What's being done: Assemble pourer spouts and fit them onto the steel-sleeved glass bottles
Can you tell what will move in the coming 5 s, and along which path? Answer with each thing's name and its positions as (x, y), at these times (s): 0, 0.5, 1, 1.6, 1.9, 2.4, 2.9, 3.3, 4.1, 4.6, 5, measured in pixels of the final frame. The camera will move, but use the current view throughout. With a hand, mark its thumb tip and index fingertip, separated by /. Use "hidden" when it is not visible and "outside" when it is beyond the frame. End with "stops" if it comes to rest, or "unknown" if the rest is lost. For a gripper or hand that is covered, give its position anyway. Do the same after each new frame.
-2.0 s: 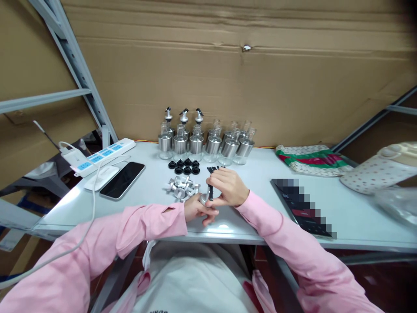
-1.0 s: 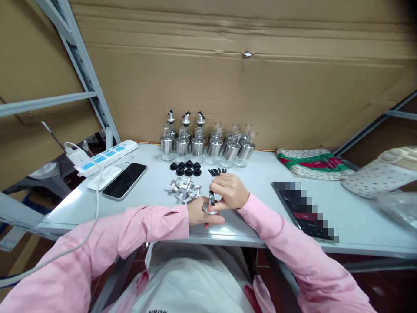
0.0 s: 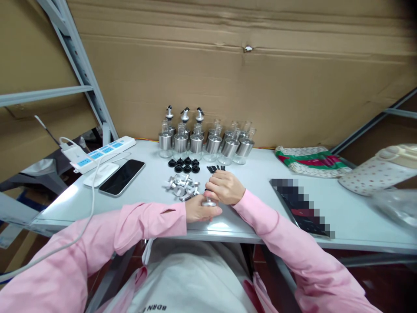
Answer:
black spout lever: (216, 179) (226, 160) (233, 173) (228, 169) (224, 169) hidden hidden hidden hidden hidden hidden
small black spout tip: hidden (210, 189) (209, 188) (211, 186) (213, 187) (213, 187) (213, 187) (213, 187) (213, 187) (216, 170) (223, 176)
left hand: (224, 210)/(212, 218) (227, 221)/(215, 208) (222, 216)/(214, 201) (217, 215)/(219, 199) (218, 213)/(218, 197) (225, 210)/(216, 199) (224, 208)/(218, 201) (224, 207)/(219, 202) (225, 210)/(222, 207) stops
right hand: (204, 195)/(210, 192) (226, 155)/(233, 166) (235, 163)/(234, 167) (235, 170)/(223, 165) (234, 170)/(221, 165) (216, 176)/(214, 178) (215, 188)/(213, 190) (211, 185)/(215, 190) (209, 181)/(222, 189) (219, 170)/(217, 172) (223, 177)/(223, 179)

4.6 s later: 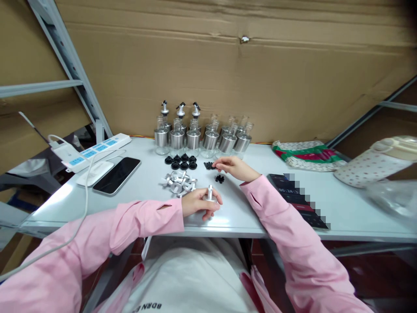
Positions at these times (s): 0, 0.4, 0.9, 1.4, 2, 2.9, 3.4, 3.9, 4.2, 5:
small black spout tip: (214, 166) (220, 172) (221, 173) (220, 174) hidden hidden hidden hidden hidden hidden
right hand: (216, 166)/(214, 168) (220, 173)/(220, 175) (221, 174)/(219, 176) (219, 175)/(218, 174) (223, 186)/(220, 177) (221, 187)/(213, 181) (216, 186)/(212, 180) (216, 183)/(213, 180) (215, 183)/(213, 180) (213, 174)/(214, 174)

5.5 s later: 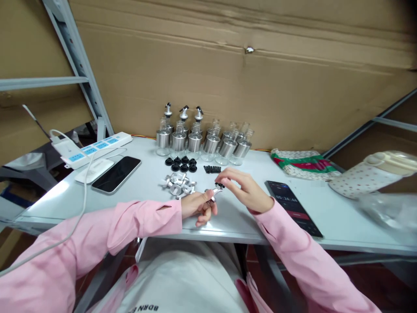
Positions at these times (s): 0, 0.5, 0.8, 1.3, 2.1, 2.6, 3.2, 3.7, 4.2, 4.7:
silver pourer spout: (212, 193) (211, 189) (213, 182) (214, 173) (230, 139) (230, 138) (202, 171) (193, 178) (192, 179) hidden
black ribbed stopper: hidden (205, 192) (206, 183) (208, 174) (165, 145) (164, 162) (166, 163) hidden hidden hidden
left hand: (213, 190)/(214, 215) (211, 172)/(198, 198) (216, 167)/(202, 187) (213, 166)/(202, 183) (166, 145)/(166, 142) (164, 165)/(163, 164) (167, 165)/(169, 162) (184, 202)/(193, 170) (185, 200)/(194, 178) (211, 257)/(231, 225)
right hand: (221, 181)/(216, 184) (214, 190)/(216, 183) (218, 189)/(220, 181) (224, 173)/(221, 183) (236, 138)/(230, 150) (232, 141)/(228, 149) (207, 171)/(207, 173) (200, 179)/(195, 180) (198, 178)/(194, 180) (209, 122)/(206, 118)

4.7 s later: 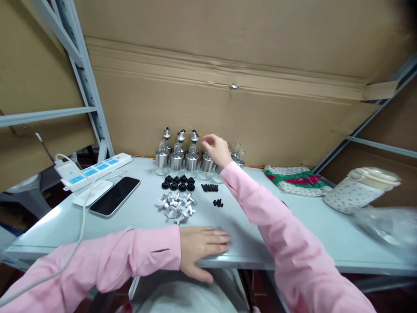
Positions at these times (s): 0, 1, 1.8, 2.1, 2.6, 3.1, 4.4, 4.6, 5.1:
steel-sleeved glass bottle: (193, 153) hidden (211, 222) (209, 223) (209, 227) (216, 217) (194, 159) (192, 156) (192, 156)
silver pourer spout: (194, 137) hidden (219, 199) (220, 199) (225, 189) (267, 183) (199, 138) (202, 147) (204, 205)
black spout lever: hidden hidden (224, 186) (222, 187) (233, 176) (283, 167) (200, 131) (201, 140) (206, 198)
left hand: (212, 285)/(231, 247) (213, 275)/(227, 239) (219, 251)/(222, 216) (218, 252)/(223, 212) (218, 256)/(224, 221) (217, 253)/(217, 208) (217, 242)/(215, 218) (218, 239)/(215, 217) (213, 212)/(212, 214)

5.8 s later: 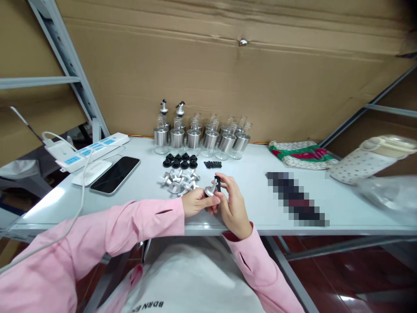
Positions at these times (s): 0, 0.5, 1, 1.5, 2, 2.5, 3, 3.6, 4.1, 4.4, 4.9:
silver pourer spout: (210, 190) (216, 199) (211, 188) (211, 189) (211, 189) (211, 189) (212, 190) (210, 186) stops
black spout lever: (218, 183) (222, 186) (233, 171) (224, 165) (223, 164) hidden hidden hidden hidden hidden hidden
left hand: (222, 199)/(214, 210) (228, 213)/(217, 215) (224, 200)/(215, 215) (223, 200)/(216, 213) (223, 201)/(215, 213) (222, 202)/(216, 214) (221, 201)/(216, 215) (217, 198)/(215, 210) (218, 199)/(215, 212) (219, 202)/(217, 213) (218, 198)/(216, 210)
right hand: (219, 190)/(215, 176) (225, 189)/(216, 186) (236, 173)/(233, 172) (225, 162)/(226, 167) (226, 161)/(223, 164) (218, 172)/(212, 173) (216, 179)/(212, 180) (211, 178)/(212, 182) (214, 176)/(213, 181) (213, 176)/(218, 184) (210, 172)/(224, 179)

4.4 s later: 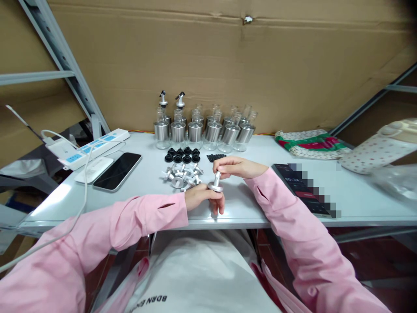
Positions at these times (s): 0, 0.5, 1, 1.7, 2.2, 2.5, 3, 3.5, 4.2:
silver pourer spout: (216, 183) (216, 180) (213, 174) (215, 180) stops
small black spout tip: (218, 171) (219, 168) (218, 164) (224, 149) (228, 161) (230, 168) (229, 169) (228, 171) hidden
left hand: (224, 197)/(222, 207) (222, 192)/(221, 204) (219, 185)/(219, 195) (222, 191)/(223, 203) stops
right hand: (217, 170)/(222, 177) (214, 165)/(229, 172) (216, 161)/(221, 173) (225, 150)/(224, 148) (229, 162)/(229, 161) (234, 169)/(230, 168) (233, 171)/(228, 170) (232, 179)/(225, 171) (226, 178)/(222, 170)

